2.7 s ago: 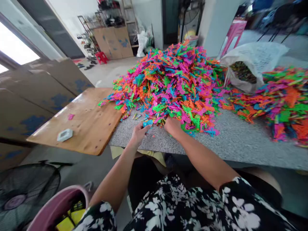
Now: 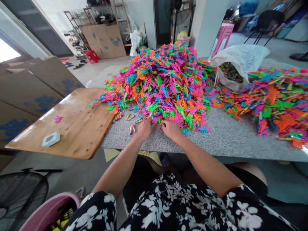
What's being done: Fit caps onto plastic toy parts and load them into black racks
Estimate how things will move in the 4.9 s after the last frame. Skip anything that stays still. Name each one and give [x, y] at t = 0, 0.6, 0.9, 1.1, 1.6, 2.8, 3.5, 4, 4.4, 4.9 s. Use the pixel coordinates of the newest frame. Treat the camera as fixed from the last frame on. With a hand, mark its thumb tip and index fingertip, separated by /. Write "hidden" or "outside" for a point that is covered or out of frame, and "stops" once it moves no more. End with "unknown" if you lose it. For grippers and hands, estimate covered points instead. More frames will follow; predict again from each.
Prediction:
pink and green plastic toy gun: hidden [153, 117] [150, 118] [151, 120] [153, 121] [160, 127] [224, 70] hidden hidden hidden
small gold cap: hidden hidden [164, 119] [162, 119] [162, 122] [167, 129] [220, 85] hidden hidden hidden
pink and blue plastic toy gun: hidden hidden hidden hidden hidden hidden hidden [163, 136] [159, 134] [157, 132]
left hand: [155, 124]/[153, 121] [157, 120]/[153, 119] [153, 120]/[151, 120] [155, 121]/[152, 121] [157, 122]/[155, 120] [164, 129]/[162, 129] [164, 130]/[160, 128] [167, 137]/[161, 133] [160, 136]/[154, 136] [157, 136]/[153, 132]
right hand: [163, 125]/[163, 126] [162, 127]/[161, 123] [164, 123]/[164, 122] [162, 122]/[161, 120] [163, 123]/[162, 122] [167, 125]/[166, 125] [215, 99]/[208, 99] [165, 122]/[162, 122] [164, 120]/[163, 122] [162, 125]/[161, 124]

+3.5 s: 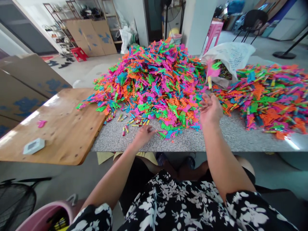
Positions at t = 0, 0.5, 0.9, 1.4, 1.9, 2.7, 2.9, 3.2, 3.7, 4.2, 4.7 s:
pink and blue plastic toy gun: hidden [156, 136] [153, 134] [150, 132] [150, 129] [155, 132] [156, 133] [157, 133] [159, 133] hidden hidden
small metallic blue cap: hidden hidden hidden [158, 122] [156, 125] [159, 122] [157, 126] [159, 125] [161, 129] hidden hidden
left hand: [157, 131]/[153, 128] [161, 137]/[154, 133] [154, 137]/[148, 136] [151, 136]/[146, 132] [152, 129]/[153, 129] [155, 130]/[155, 131] [155, 130]/[155, 132] [157, 132]/[155, 133] [159, 133]/[157, 134] [140, 118]/[139, 117] [149, 117]/[146, 115]
right hand: [205, 98]/[199, 97] [158, 122]/[156, 122] [158, 120]/[156, 122] [155, 125]/[154, 124] [157, 127]/[154, 126] [161, 122]/[163, 123] [160, 126]/[159, 125] [161, 125]/[158, 125] [162, 129]/[160, 129] [206, 101]/[199, 103] [146, 126]/[149, 124]

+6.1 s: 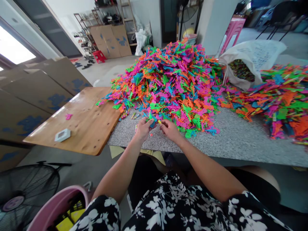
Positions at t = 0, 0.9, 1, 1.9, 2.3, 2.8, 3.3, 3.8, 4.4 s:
green and blue plastic toy gun: [152, 121] [170, 116] [208, 91] hidden hidden hidden hidden hidden hidden
small gold cap: [160, 122] [177, 119] [204, 101] hidden hidden hidden hidden hidden hidden
blue and pink plastic toy gun: hidden hidden hidden [145, 118] [143, 118] [147, 116] [149, 117] [170, 111] hidden
small silver cap: hidden hidden hidden hidden hidden [157, 121] [157, 123] [177, 113] hidden
left hand: [155, 119]/[153, 118] [155, 118]/[154, 117] [151, 116]/[150, 116] [145, 122]/[145, 119] [144, 122]/[143, 121] [150, 118]/[149, 118] [153, 117]/[152, 117] [151, 117]/[152, 119] [160, 123]/[154, 116]
right hand: [160, 124]/[159, 125] [176, 119]/[177, 122] [199, 104]/[194, 106] [156, 121]/[159, 119] [157, 122]/[158, 120] [159, 124]/[158, 123] [158, 126]/[158, 125] [179, 114]/[179, 114] [165, 117]/[164, 118]

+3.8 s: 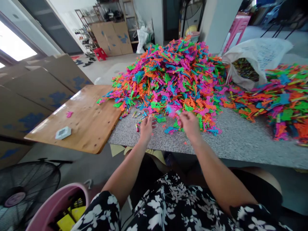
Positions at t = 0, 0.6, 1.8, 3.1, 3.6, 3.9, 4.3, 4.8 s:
green plastic toy gun: [160, 119] [158, 118] [154, 117] [182, 110] hidden hidden hidden hidden
green plastic toy gun: hidden hidden hidden hidden [155, 104] [145, 107] [147, 114] [158, 119]
left hand: [151, 116]/[153, 118] [160, 122]/[155, 115] [153, 114]/[154, 117] [160, 119]/[159, 123] [159, 107]/[153, 101] [152, 110]/[148, 108] [152, 119]/[149, 115] [160, 120]/[158, 124]
right hand: [180, 114]/[180, 114] [166, 117]/[164, 117] [157, 124]/[159, 124] [189, 109]/[189, 112] [163, 119]/[162, 119] [160, 116]/[160, 115] [160, 117]/[162, 117] [167, 111]/[167, 114]

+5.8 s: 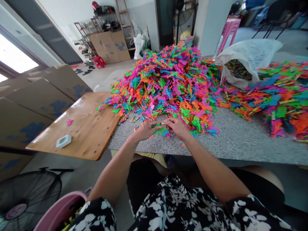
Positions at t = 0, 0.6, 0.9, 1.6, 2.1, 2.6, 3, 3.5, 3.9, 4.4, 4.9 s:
green plastic toy gun: [159, 130] [222, 83] hidden hidden hidden hidden hidden hidden hidden hidden hidden
small gold cap: [163, 124] [218, 93] hidden hidden hidden hidden hidden hidden hidden hidden hidden
orange and green plastic toy gun: hidden hidden hidden [145, 123] [155, 121] [157, 122] [156, 123] [160, 127] [185, 107] hidden hidden
left hand: [162, 128]/[158, 132] [157, 117]/[154, 114] [155, 117]/[152, 116] [148, 123]/[146, 122] [155, 117]/[155, 118] [159, 120]/[158, 118] [158, 120]/[156, 118] [162, 122]/[160, 123] [153, 112]/[147, 109] [145, 109]/[142, 111] [146, 123]/[143, 123]
right hand: [164, 121]/[165, 125] [216, 98]/[207, 102] [169, 122]/[168, 124] [162, 120]/[163, 119] [164, 123]/[165, 122] [168, 120]/[169, 119] [165, 122]/[167, 123] [165, 129]/[169, 131] [185, 109]/[184, 111] [165, 113]/[163, 115] [166, 117]/[166, 115]

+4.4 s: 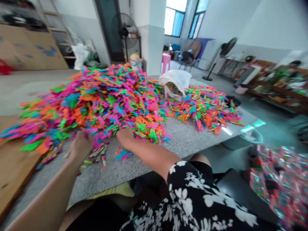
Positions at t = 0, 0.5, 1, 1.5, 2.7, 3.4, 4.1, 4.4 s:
pink and blue plastic toy gun: hidden [95, 150] [104, 147] [121, 157] [157, 119] hidden hidden hidden
small metallic cap: hidden hidden [112, 149] [121, 149] hidden hidden hidden hidden
pink plastic toy gun: hidden hidden hidden hidden hidden [93, 148] [103, 145] [104, 144]
left hand: [96, 134]/[91, 138] [96, 154]/[92, 154] [110, 148]/[109, 149] [119, 156]/[119, 161] [108, 143]/[107, 144] [96, 148]/[90, 151] [103, 143]/[101, 145] [104, 141]/[103, 146]
right hand: [122, 134]/[121, 137] [124, 138]/[125, 135] [115, 149]/[118, 148] [123, 151]/[120, 149] [160, 128]/[158, 127] [109, 144]/[110, 143] [108, 152]/[111, 150] [110, 152]/[114, 150]

